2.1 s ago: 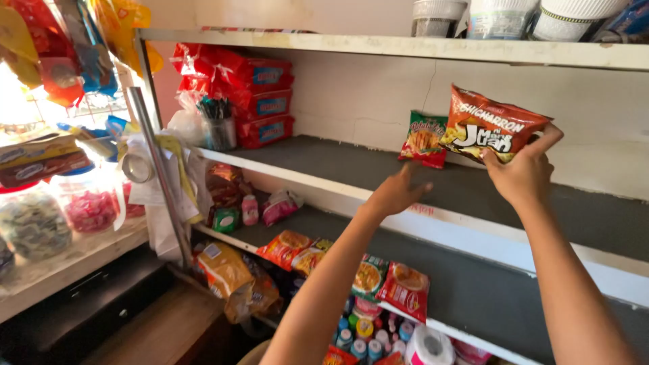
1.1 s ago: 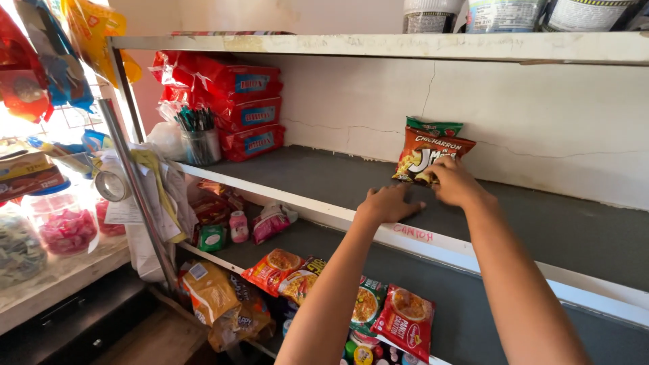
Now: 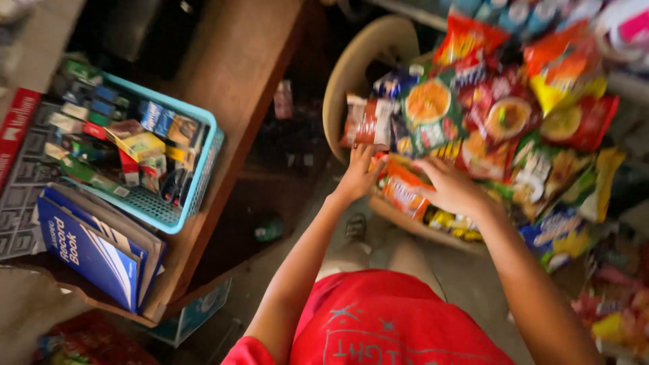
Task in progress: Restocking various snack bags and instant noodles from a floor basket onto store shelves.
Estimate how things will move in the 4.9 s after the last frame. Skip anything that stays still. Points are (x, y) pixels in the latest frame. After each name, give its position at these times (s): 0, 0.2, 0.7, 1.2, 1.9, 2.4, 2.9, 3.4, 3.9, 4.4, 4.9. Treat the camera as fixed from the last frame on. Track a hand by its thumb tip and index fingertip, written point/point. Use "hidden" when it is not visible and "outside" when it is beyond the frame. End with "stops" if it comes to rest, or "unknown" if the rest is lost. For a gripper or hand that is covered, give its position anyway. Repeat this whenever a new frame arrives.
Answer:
orange Oishi prawn crackers bag: (406, 190) (404, 171) (449, 126) outside hidden hidden hidden hidden hidden hidden hidden
green pancit canton noodle pack: (430, 114) (430, 114) (430, 114) (430, 114) (430, 114) (430, 114) (430, 114) (430, 114) (423, 124) (538, 8) outside
left hand: (386, 160)/(385, 148) (384, 171)/(382, 157) (421, 150)/(421, 112) outside unknown
right hand: (413, 190)/(415, 164) (412, 178)/(420, 149) (478, 142)/(508, 105) outside unknown

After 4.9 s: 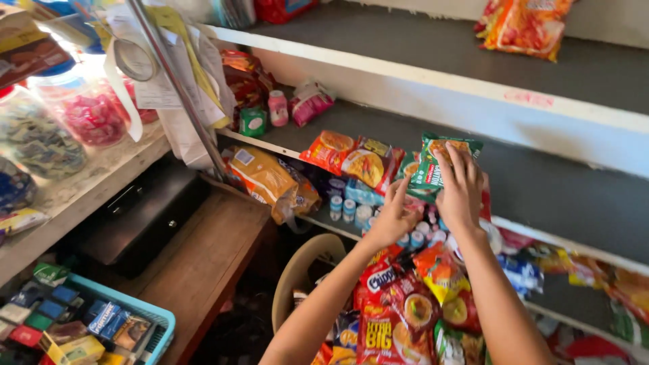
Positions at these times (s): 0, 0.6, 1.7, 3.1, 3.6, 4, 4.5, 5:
red Extra Big noodle pack: (396, 335) (396, 335) (403, 333) (412, 329) (429, 327) (486, 267) (564, 189) (499, 167)
left hand: (422, 211)/(411, 175) (401, 266)/(394, 234) (365, 348)/(366, 320) (392, 329)/(389, 316) (415, 314)/(408, 308) (463, 229)/(460, 220) (460, 206)/(469, 170) (430, 203)/(446, 168)
right hand: (449, 186)/(438, 152) (416, 223)/(427, 192) (392, 328)/(384, 310) (415, 357)/(418, 325) (437, 323)/(439, 294) (484, 272)/(488, 241) (553, 200)/(573, 176) (499, 181)/(501, 159)

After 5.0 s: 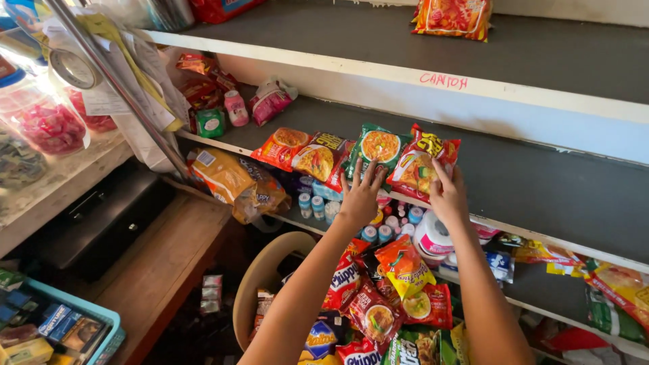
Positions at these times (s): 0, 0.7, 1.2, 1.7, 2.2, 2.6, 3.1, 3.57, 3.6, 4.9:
red Extra Big noodle pack: (423, 164) (412, 179) stops
dark red noodle pack: (373, 315) (373, 315) (373, 305) (356, 285) (327, 195) (332, 166) (334, 153) stops
left hand: (372, 201)/(384, 167) (378, 249)/(378, 218) (362, 324)/(366, 293) (350, 286)/(338, 271) (309, 224)/(295, 192) (324, 200)/(322, 179) (331, 251)/(331, 225) outside/(350, 326) outside/(350, 331) outside/(362, 324)
right hand: (435, 179)/(435, 157) (437, 242)/(436, 224) (374, 311)/(388, 290) (373, 293)/(380, 285) (339, 212)/(346, 197) (340, 188)/(347, 166) (367, 230)/(368, 213) outside/(400, 321) outside/(404, 325) (371, 361)/(397, 315)

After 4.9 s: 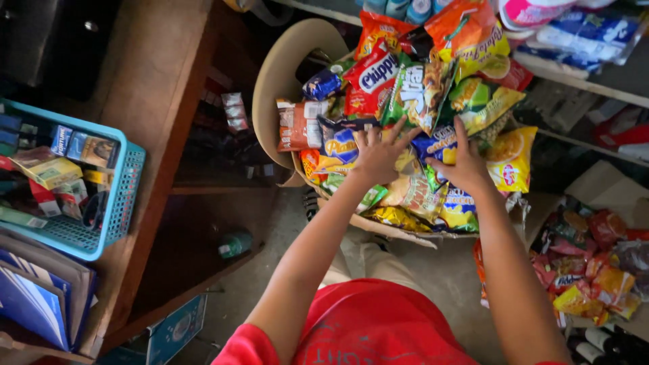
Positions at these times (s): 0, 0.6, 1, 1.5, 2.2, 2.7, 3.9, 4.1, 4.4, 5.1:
pale yellow Potato Fries bag: (406, 165) (400, 157) (425, 174) (416, 160) (420, 189) (421, 184) hidden hidden hidden hidden
left hand: (394, 173)/(420, 127) (388, 185)/(382, 125) (408, 189)/(437, 149) (399, 169)/(408, 163) (413, 186)/(403, 164) (402, 159)/(403, 146) unknown
right hand: (427, 162)/(461, 115) (442, 159)/(477, 117) (441, 166)/(434, 143) (433, 182)/(440, 150) (435, 168)/(433, 157) (464, 128)/(452, 131) unknown

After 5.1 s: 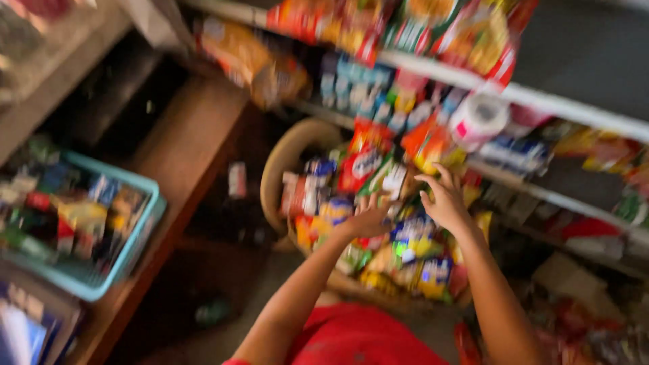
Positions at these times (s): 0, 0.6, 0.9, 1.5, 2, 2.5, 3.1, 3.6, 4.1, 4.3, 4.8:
green Mang Juan chicharron bag: (393, 180) (386, 181) (388, 185) outside hidden outside hidden hidden hidden hidden hidden
red Chippy bag: (354, 216) (354, 216) (354, 216) (354, 216) (354, 216) (354, 216) (354, 216) (354, 216) (365, 212) (366, 208) (378, 187)
left hand: (392, 229)/(398, 199) (383, 212)/(376, 205) (379, 202)/(379, 200) (412, 59)/(413, 35) outside outside outside (376, 194)/(388, 169) (370, 236)/(352, 204) (372, 218)/(341, 198) (374, 190)/(361, 181)
right hand: (423, 192)/(419, 175) (404, 237)/(390, 212) (400, 231)/(385, 213) (487, 68)/(564, 6) outside outside outside (436, 148)/(442, 123) (379, 240)/(376, 223) (378, 246)/(377, 219) (382, 224)/(396, 195)

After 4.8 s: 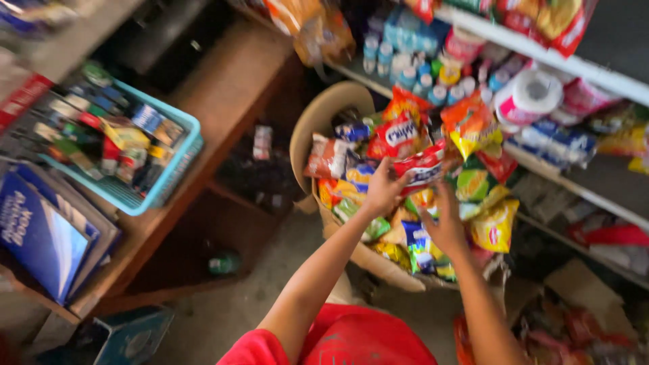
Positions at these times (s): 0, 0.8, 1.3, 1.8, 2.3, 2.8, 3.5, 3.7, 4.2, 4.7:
red Chippy bag: (420, 170) outside outside outside outside outside outside outside outside outside
left hand: (413, 174)/(401, 164) outside outside outside outside outside outside outside outside outside
right hand: (418, 208)/(437, 180) outside outside outside outside outside outside outside outside outside

